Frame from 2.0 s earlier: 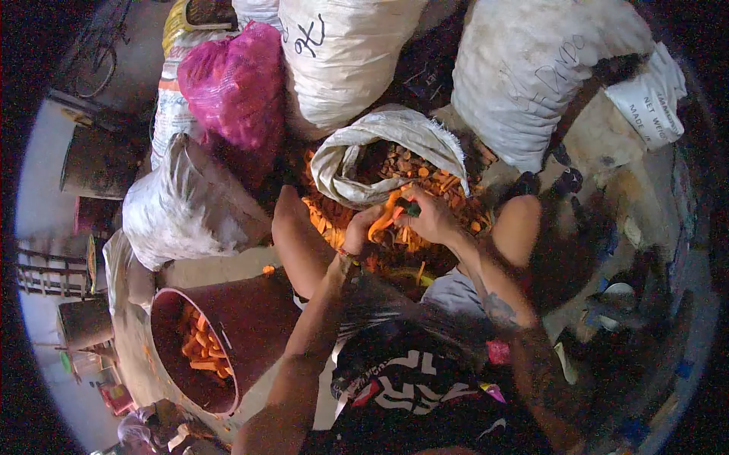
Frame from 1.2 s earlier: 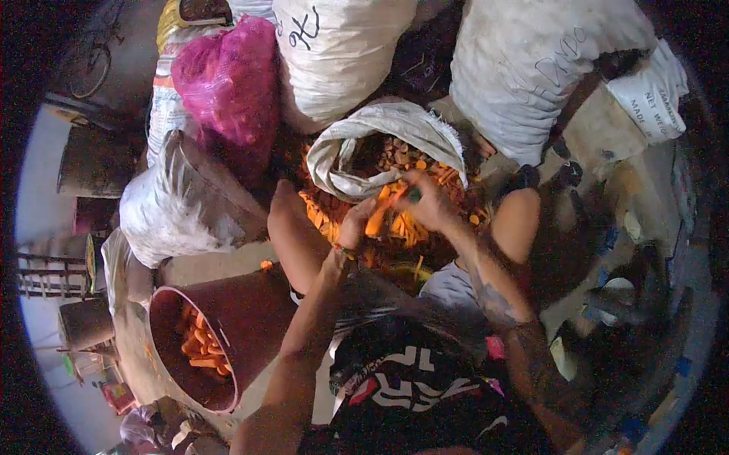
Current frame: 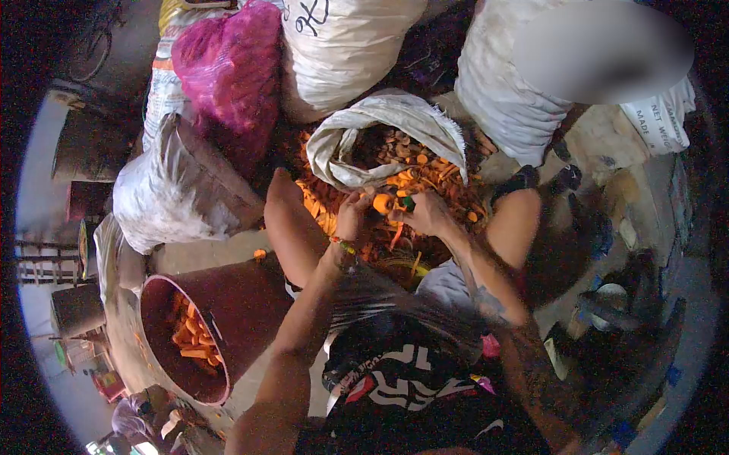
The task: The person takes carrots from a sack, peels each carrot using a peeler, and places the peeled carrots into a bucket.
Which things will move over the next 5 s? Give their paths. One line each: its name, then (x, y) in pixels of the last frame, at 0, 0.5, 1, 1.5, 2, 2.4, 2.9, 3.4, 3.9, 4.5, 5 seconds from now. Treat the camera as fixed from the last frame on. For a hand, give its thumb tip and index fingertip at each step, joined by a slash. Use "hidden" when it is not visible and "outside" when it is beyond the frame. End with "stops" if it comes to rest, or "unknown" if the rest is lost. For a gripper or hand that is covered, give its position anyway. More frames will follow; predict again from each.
green and orange peeler with blade: (406, 205) (403, 214) (422, 209) (440, 175) (444, 169) (445, 160) (427, 173) (422, 185) (425, 187) (444, 170) (449, 167)
carrot: (383, 204) (388, 197) (166, 305) hidden hidden hidden hidden hidden hidden hidden hidden
carrot: hidden hidden hidden hidden (385, 163) (390, 166) (397, 209) (392, 202) stops
left hand: (372, 190)/(380, 188) (375, 183)/(390, 181) (179, 261)/(194, 247) (387, 167)/(379, 169) (388, 160)/(380, 163) (384, 147)/(393, 148) (390, 189)/(402, 192) (387, 189)/(400, 185) (383, 190)/(396, 186) stops
right hand: (387, 216)/(396, 193) (383, 220)/(401, 208) (413, 212)/(423, 205) (443, 174)/(451, 179) (442, 167)/(451, 170) (429, 168)/(442, 144) (414, 189)/(426, 159) (422, 180)/(433, 156) (420, 183)/(434, 161) (422, 176)/(439, 154) (424, 170)/(442, 150)

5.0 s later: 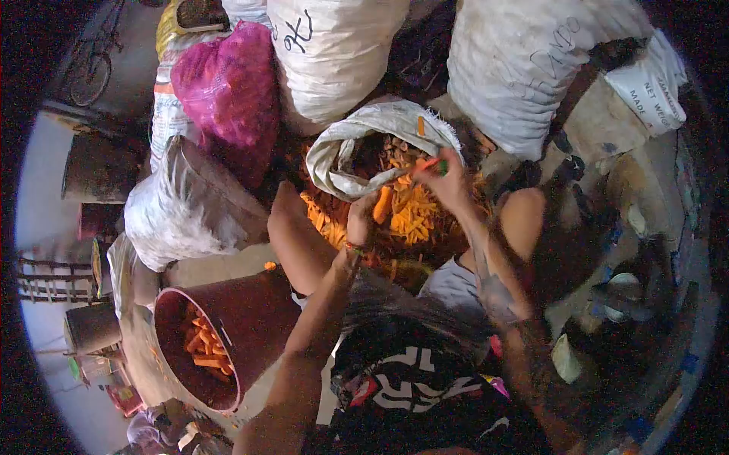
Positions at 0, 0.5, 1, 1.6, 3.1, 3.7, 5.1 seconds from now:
green and orange peeler with blade: (437, 166) (431, 169) (444, 159) (403, 208) (468, 149) (470, 140) (480, 131)
left hand: (374, 197)/(387, 190) (372, 195)/(387, 190) (377, 196)/(387, 194) (387, 206)/(385, 194) (353, 124)/(340, 108) (388, 111)/(384, 94) (398, 149)/(400, 134)
right hand: (412, 172)/(430, 151) (414, 172)/(429, 153) (432, 159)/(445, 147) (390, 216)/(395, 199) (458, 140)/(466, 141) (457, 129)/(472, 137) (477, 125)/(485, 131)

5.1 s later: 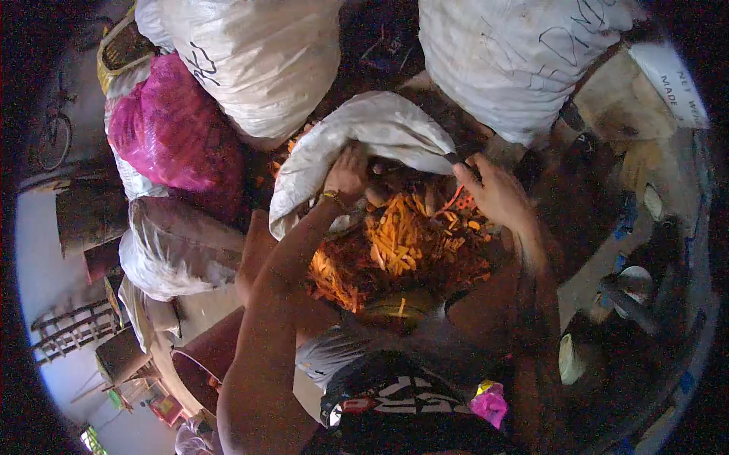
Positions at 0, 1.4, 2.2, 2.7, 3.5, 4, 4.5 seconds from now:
green and orange peeler with blade: (465, 171) (442, 203) (433, 236) (422, 231) (411, 249) (407, 241) (401, 245)
carrot: (374, 193) (353, 277) (351, 285) (350, 291) (347, 287) stops
open white sack of carrots: (359, 154) (347, 175) stops
left hand: (365, 173)/(366, 152) (339, 271)/(358, 253) (340, 283)/(358, 265) (338, 285)/(354, 261) (337, 281)/(353, 260) stops
right hand: (458, 169)/(472, 164) (408, 216)/(426, 183) (384, 265)/(397, 235) (392, 244)/(408, 213) (371, 270)/(385, 239) (374, 263)/(384, 219) (381, 251)/(392, 224)

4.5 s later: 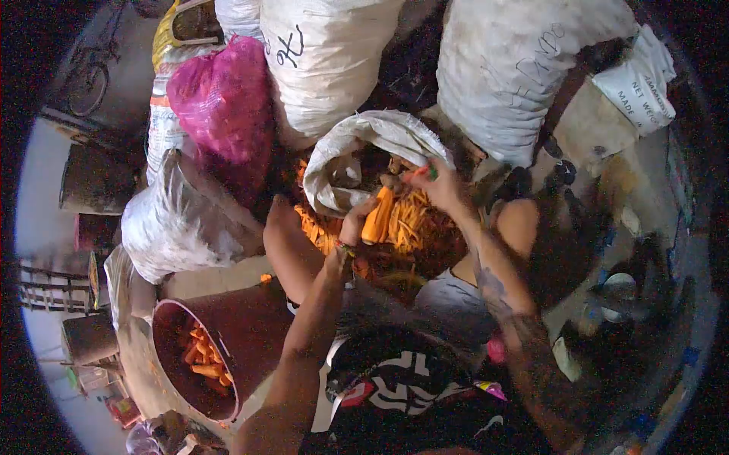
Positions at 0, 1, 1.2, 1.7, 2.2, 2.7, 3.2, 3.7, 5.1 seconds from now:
green and orange peeler with blade: (428, 173) (406, 209) (401, 205) (400, 206) (405, 199) (399, 210) (390, 233) (406, 234) (425, 180)
carrot: (378, 215) (375, 214) (382, 211) (370, 207) (380, 216) (379, 217) (381, 206) (176, 307) hidden
left hand: (372, 201)/(385, 197) (374, 200)/(383, 202) (370, 195)/(385, 197) (357, 195)/(374, 195) (372, 199)/(387, 200) (371, 204)/(384, 201) (366, 202)/(370, 196) (183, 275)/(186, 265) (379, 176)/(386, 169)
right hand: (414, 174)/(422, 159) (392, 218)/(395, 185) (386, 225)/(393, 183) (381, 221)/(396, 193) (388, 222)/(402, 180) (386, 227)/(396, 198) (372, 246)/(386, 224) (394, 248)/(407, 234) (411, 183)/(421, 179)

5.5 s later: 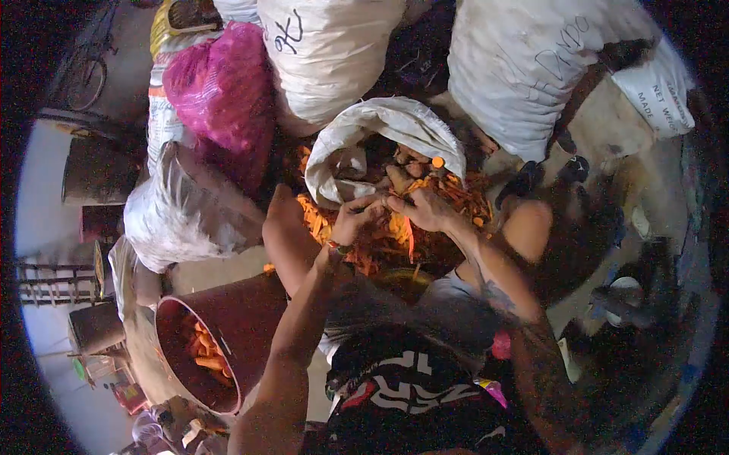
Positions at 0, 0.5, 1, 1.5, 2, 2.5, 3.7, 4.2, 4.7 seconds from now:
green and orange peeler with blade: (406, 202) (401, 183) (434, 158) (400, 207) (429, 168) (430, 163) (408, 178) (419, 174) (433, 165)
left hand: (380, 210)/(384, 196) (358, 207)/(374, 202) (361, 208)/(379, 204) (390, 219)/(388, 198) (362, 198)/(380, 200) (368, 206)/(386, 205) stops
right hand: (396, 198)/(400, 176) (394, 190)/(407, 170) (424, 166)/(435, 148) (410, 207)/(405, 197) (412, 176)/(424, 158) (410, 174)/(423, 160) (408, 179)/(415, 164) (406, 178)/(421, 166) (412, 171)/(421, 163)

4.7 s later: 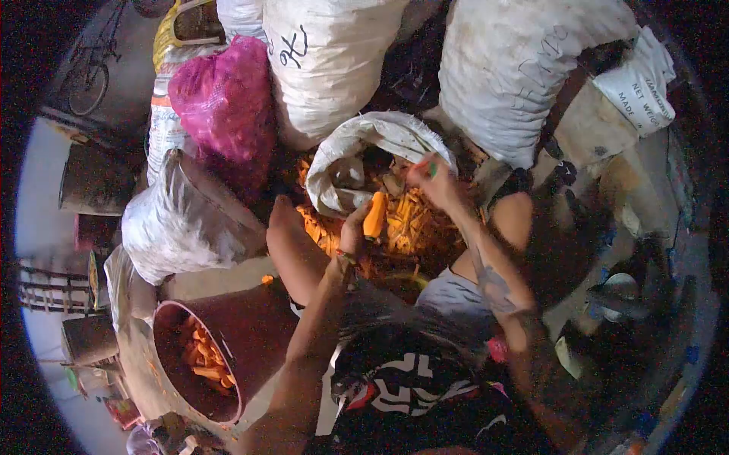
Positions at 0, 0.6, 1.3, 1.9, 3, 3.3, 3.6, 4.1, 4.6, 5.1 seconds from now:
green and orange peeler with blade: (429, 167) (440, 158) (418, 185) (415, 190) (404, 200) (396, 215) (411, 227) (455, 172) (459, 166) (422, 184)
carrot: (375, 215) (375, 218) (380, 205) (381, 200) (382, 204) (379, 202) (214, 274) hidden hidden hidden
left hand: (366, 206)/(377, 199) (366, 212)/(380, 207) (383, 215)/(380, 203) (378, 211)/(382, 201) (367, 203)/(386, 196) (363, 205)/(378, 198) (216, 273)/(218, 262) (386, 190)/(376, 182) (397, 182)/(389, 173) (381, 189)/(396, 182)
right hand: (410, 173)/(418, 167) (427, 165)/(438, 152) (415, 190)/(413, 171) (416, 195)/(418, 181) (388, 216)/(394, 185) (379, 223)/(393, 206) (399, 235)/(414, 228) (442, 171)/(453, 173) (454, 164)/(462, 163) (410, 192)/(416, 177)

